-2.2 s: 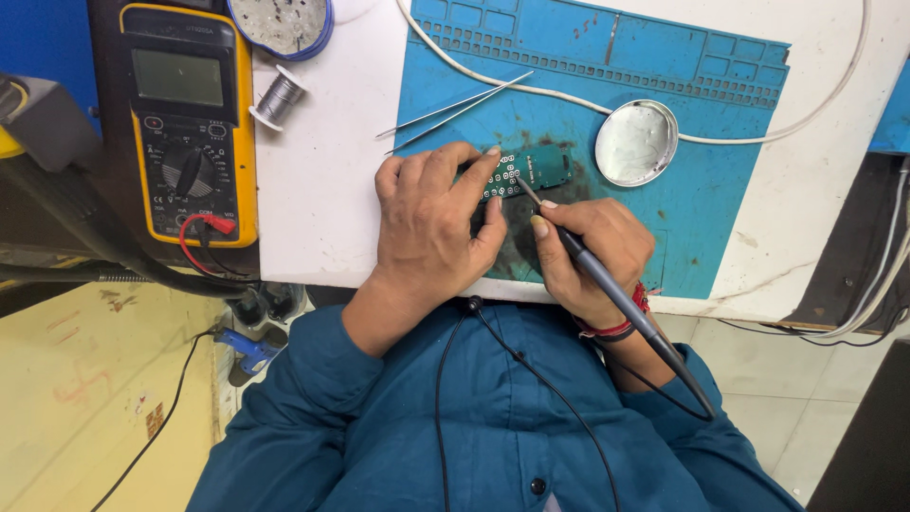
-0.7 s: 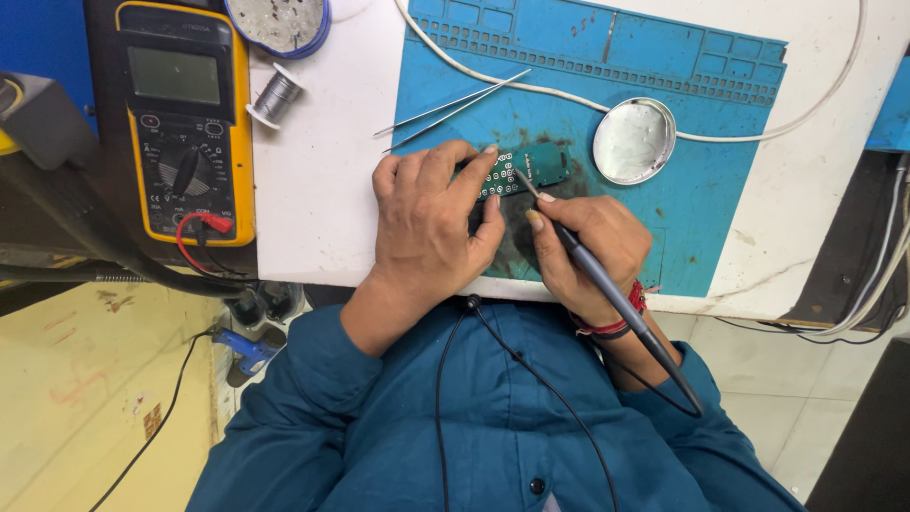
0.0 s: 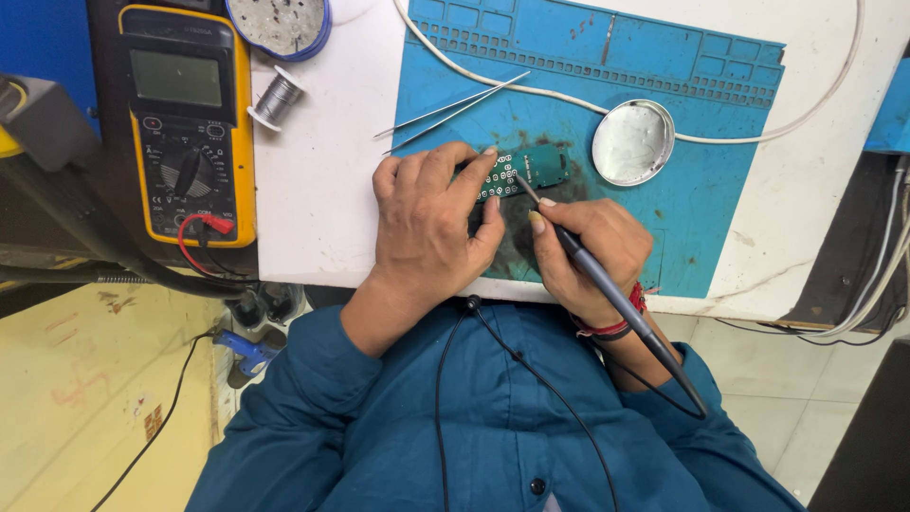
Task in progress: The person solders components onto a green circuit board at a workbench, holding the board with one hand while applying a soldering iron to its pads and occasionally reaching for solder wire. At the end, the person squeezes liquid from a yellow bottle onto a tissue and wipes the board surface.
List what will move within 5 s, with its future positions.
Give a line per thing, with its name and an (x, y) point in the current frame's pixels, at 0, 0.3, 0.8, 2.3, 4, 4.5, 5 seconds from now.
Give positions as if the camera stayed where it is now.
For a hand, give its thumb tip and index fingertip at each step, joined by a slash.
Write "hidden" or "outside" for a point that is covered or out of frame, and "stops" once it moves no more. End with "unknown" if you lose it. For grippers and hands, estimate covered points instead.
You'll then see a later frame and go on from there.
gray soldering iron: (593, 270) (593, 269) (594, 269) (593, 257) (617, 221) (617, 237) (606, 231)
left hand: (494, 204)/(492, 152) (493, 203)/(492, 153) (494, 204)/(491, 152) (490, 197)/(487, 148) outside (583, 259)/(596, 211) outside
right hand: (535, 217)/(547, 206) (534, 218)/(546, 207) (535, 215)/(549, 205) (533, 204)/(545, 192) (565, 185)/(574, 167) (553, 206)/(557, 184) (550, 190)/(560, 175)

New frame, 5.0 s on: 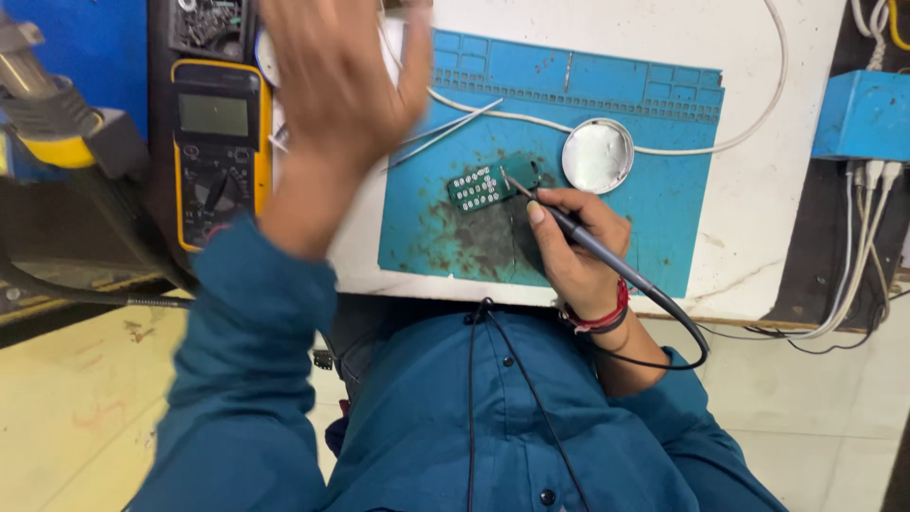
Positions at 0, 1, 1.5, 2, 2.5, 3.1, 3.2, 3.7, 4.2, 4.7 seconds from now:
green circuit board: (493, 183) (502, 184) (503, 183) (504, 185) (507, 202) stops
gray soldering iron: (590, 243) (594, 255) (591, 257) (588, 253) (583, 287) (575, 297) stops
left hand: (411, 18)/(382, 7) (486, 218)/(483, 165) (486, 217)/(483, 166) (485, 217)/(485, 168) (485, 237)/(482, 177) (487, 235)/(485, 178) (487, 234)/(485, 179) (487, 236)/(488, 183) stops
right hand: (536, 208)/(544, 194) (541, 219)/(550, 215) (536, 222)/(544, 216) (537, 219)/(543, 214) (532, 250)/(550, 233) (523, 252)/(537, 245) stops

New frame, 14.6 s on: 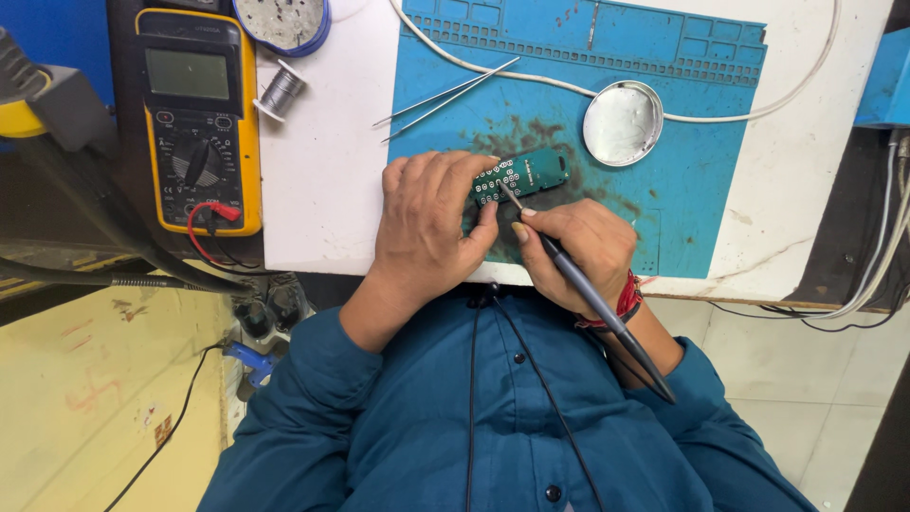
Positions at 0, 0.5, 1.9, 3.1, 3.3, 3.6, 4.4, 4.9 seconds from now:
gray soldering iron: (573, 273) (594, 260) (590, 279) (567, 257) (565, 255) (601, 258) (598, 276) (598, 276)
left hand: (493, 209)/(490, 162) (496, 208)/(487, 159) (504, 217)/(501, 184) (504, 217)/(487, 183) (507, 228)/(488, 210) (504, 227)/(502, 179) stops
right hand: (520, 225)/(529, 215) (543, 208)/(565, 193) (542, 227)/(548, 223) (535, 204)/(542, 177) (525, 214)/(542, 165) (558, 203)/(573, 188) (541, 230)/(552, 223) (541, 228)/(553, 221)

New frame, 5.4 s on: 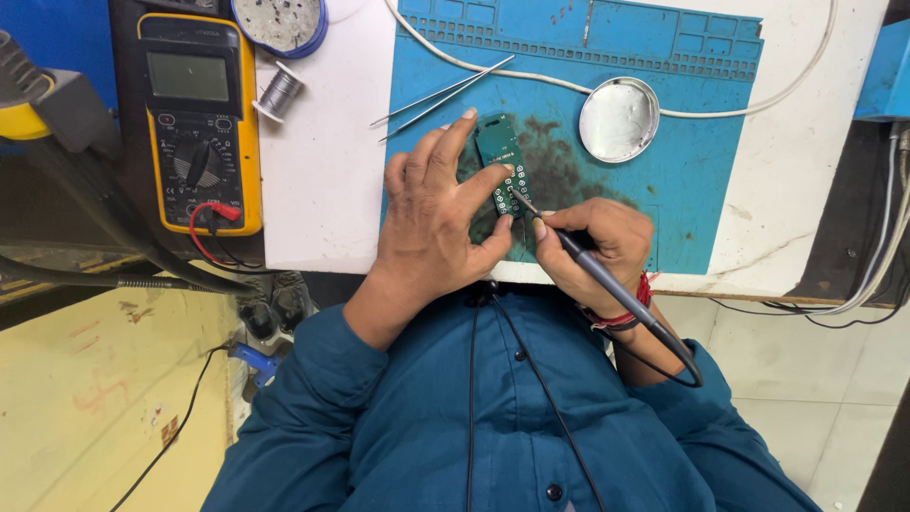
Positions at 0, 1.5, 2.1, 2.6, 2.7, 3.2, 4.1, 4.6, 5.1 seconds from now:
green circuit board: (503, 168) (487, 185) (488, 186) (489, 185) (489, 184) (489, 185) (489, 185) (489, 184) hidden
gray soldering iron: (599, 274) (589, 266) stops
left hand: (507, 223)/(505, 175) (499, 202)/(486, 161) (499, 204)/(488, 160) (499, 203)/(486, 160) (499, 202)/(486, 158) (501, 201)/(481, 166) stops

